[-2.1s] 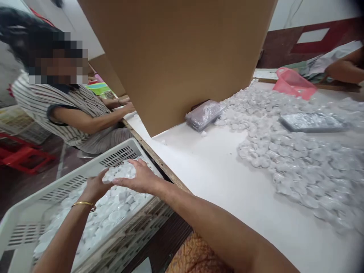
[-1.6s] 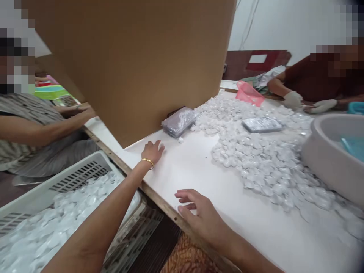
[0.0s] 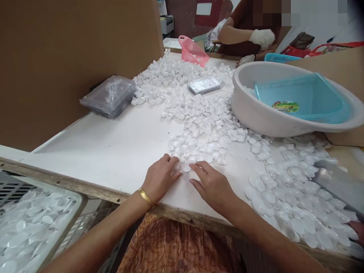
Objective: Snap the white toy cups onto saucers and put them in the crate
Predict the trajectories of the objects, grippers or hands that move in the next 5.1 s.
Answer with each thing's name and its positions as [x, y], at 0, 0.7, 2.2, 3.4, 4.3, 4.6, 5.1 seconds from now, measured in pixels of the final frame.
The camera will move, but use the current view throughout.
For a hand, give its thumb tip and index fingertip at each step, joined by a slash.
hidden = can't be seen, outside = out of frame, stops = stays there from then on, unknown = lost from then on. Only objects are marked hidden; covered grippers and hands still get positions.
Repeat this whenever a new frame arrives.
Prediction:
white toy saucer: hidden hidden hidden hidden [227, 157] [160, 165] [153, 164]
small white toy cup: hidden hidden hidden [170, 158] [170, 158] [170, 158] [158, 167]
left hand: [178, 171]/[177, 163] [171, 167]/[165, 165] [170, 147]/[168, 143] [183, 149]/[179, 149] [145, 150]/[148, 152] [142, 158]/[148, 158] [149, 162]/[147, 163]
right hand: [194, 178]/[189, 168] [195, 180]/[193, 175] [182, 155]/[179, 153] [264, 171]/[264, 163] [232, 155]/[231, 156] [164, 161]/[166, 163] [153, 161]/[154, 161]

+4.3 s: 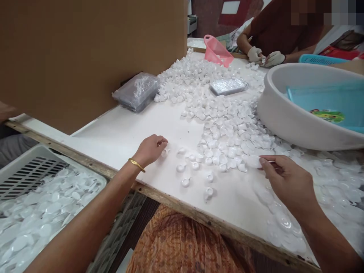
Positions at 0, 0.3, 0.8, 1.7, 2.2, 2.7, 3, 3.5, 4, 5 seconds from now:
white toy saucer: [253, 162] [181, 160] [171, 158] [166, 163] [162, 157] [159, 152] [156, 151] [139, 151] stops
white toy saucer: hidden hidden hidden hidden hidden hidden hidden [193, 158] [181, 146] [168, 147]
small white toy cup: [181, 152] [181, 152] [174, 162] hidden hidden hidden hidden hidden hidden hidden
small white toy cup: [165, 152] [163, 155] hidden hidden hidden [181, 149] [181, 149] [181, 149] [181, 151] hidden
left hand: [167, 144]/[169, 146] [164, 151]/[168, 152] [169, 156]/[167, 157] [166, 139]/[167, 140] [170, 146]/[174, 137] [162, 129]/[159, 132] [160, 130]/[156, 132] [155, 130]/[153, 136] [177, 132]/[176, 139] [173, 131]/[170, 133]
right hand: [261, 161]/[258, 161] [187, 156]/[187, 159] [173, 156]/[174, 156] [168, 161]/[167, 159] [168, 163]/[166, 159] [256, 152]/[251, 148] [262, 161]/[258, 161] [199, 156]/[197, 157] [185, 146]/[184, 144] [232, 134]/[227, 130]

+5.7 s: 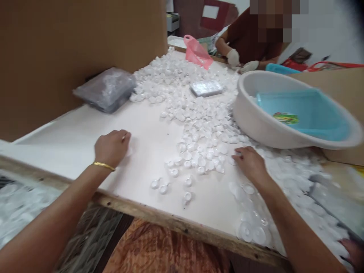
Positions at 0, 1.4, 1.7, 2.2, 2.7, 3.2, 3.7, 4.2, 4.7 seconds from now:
small white toy cup: [155, 184] [149, 172] [149, 175] hidden hidden hidden hidden hidden hidden
left hand: [129, 135]/[128, 138] [144, 164]/[144, 167] [144, 168]/[144, 170] [141, 168]/[141, 170] [140, 169]/[140, 170] [142, 170]/[139, 171] [141, 153]/[144, 149] [152, 156]/[156, 149] [144, 159]/[144, 158]
right hand: [237, 155]/[236, 153] [151, 166]/[150, 162] [151, 167]/[149, 166] [148, 168]/[146, 166] [147, 171]/[144, 168] [146, 173]/[143, 168] [148, 175]/[145, 169] [148, 174]/[147, 163] unknown

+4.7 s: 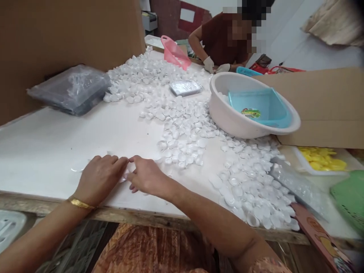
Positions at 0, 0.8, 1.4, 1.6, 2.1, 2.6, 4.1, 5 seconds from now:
white toy saucer: hidden [169, 172] [116, 185] [111, 187] [124, 185] hidden [83, 179] [83, 179]
white toy saucer: hidden hidden hidden hidden hidden hidden [178, 159] [145, 177]
small white toy cup: hidden [138, 184] [123, 187] hidden hidden hidden hidden hidden
small white toy cup: hidden [154, 176] hidden hidden hidden hidden [154, 174] [145, 182]
left hand: [121, 162]/[121, 161] [140, 189]/[142, 182] [118, 186]/[123, 178] [112, 178]/[122, 174] [134, 162]/[136, 163] [139, 166]/[142, 162] [156, 180]/[157, 169] [116, 171]/[120, 168]

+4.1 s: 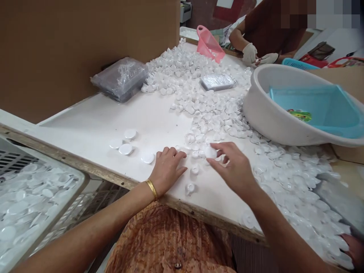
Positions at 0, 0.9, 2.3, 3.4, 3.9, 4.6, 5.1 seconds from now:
white toy saucer: [210, 152] [176, 163] [172, 163] [174, 165] [174, 171] [124, 142] [116, 134]
white toy saucer: hidden hidden hidden hidden hidden [250, 143] [237, 148]
small white toy cup: [182, 162] [175, 168] hidden [176, 167] [174, 173] hidden hidden
small white toy cup: hidden hidden hidden hidden hidden [179, 147] [177, 155]
left hand: [184, 168]/[185, 159] [151, 152]/[154, 151] [171, 142]/[175, 135] [169, 167]/[179, 157] [171, 174]/[177, 168] [134, 144]/[133, 137] [178, 159]/[179, 155]
right hand: [212, 158]/[212, 144] [175, 170]/[171, 160] [172, 170]/[172, 147] [182, 168]/[175, 160] [180, 174]/[173, 166] [248, 146]/[246, 140] [241, 147]/[236, 144]

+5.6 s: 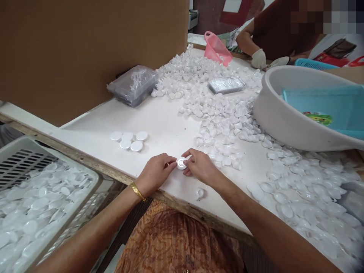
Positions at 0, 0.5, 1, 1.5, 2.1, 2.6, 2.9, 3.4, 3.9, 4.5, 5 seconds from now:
white toy saucer: [182, 163] [181, 163] hidden hidden [140, 158] [138, 158] [138, 158] [138, 158] [138, 158] [138, 158] hidden
white toy saucer: hidden hidden hidden hidden hidden [256, 181] [220, 169] [185, 158] [177, 155] [170, 153] [164, 152]
small white toy cup: hidden hidden hidden hidden [197, 152] [197, 152] [190, 154] [175, 159] [177, 158] hidden hidden
left hand: [176, 163]/[179, 164] [178, 160]/[177, 163] [180, 150]/[183, 142] [184, 145]/[184, 140] [148, 135]/[145, 134] [189, 154]/[190, 146] [194, 157]/[191, 155] [172, 149]/[175, 149] [175, 146]/[178, 150] [184, 143]/[186, 137] [172, 135]/[169, 134]
right hand: [185, 162]/[182, 159] [183, 162]/[183, 159] [179, 171]/[177, 166] [179, 171]/[177, 165] [240, 173]/[238, 171] [266, 182]/[259, 179] [225, 168]/[221, 164] [189, 156]/[188, 154] [180, 153]/[182, 150] [182, 156]/[182, 153] [209, 158]/[206, 152]

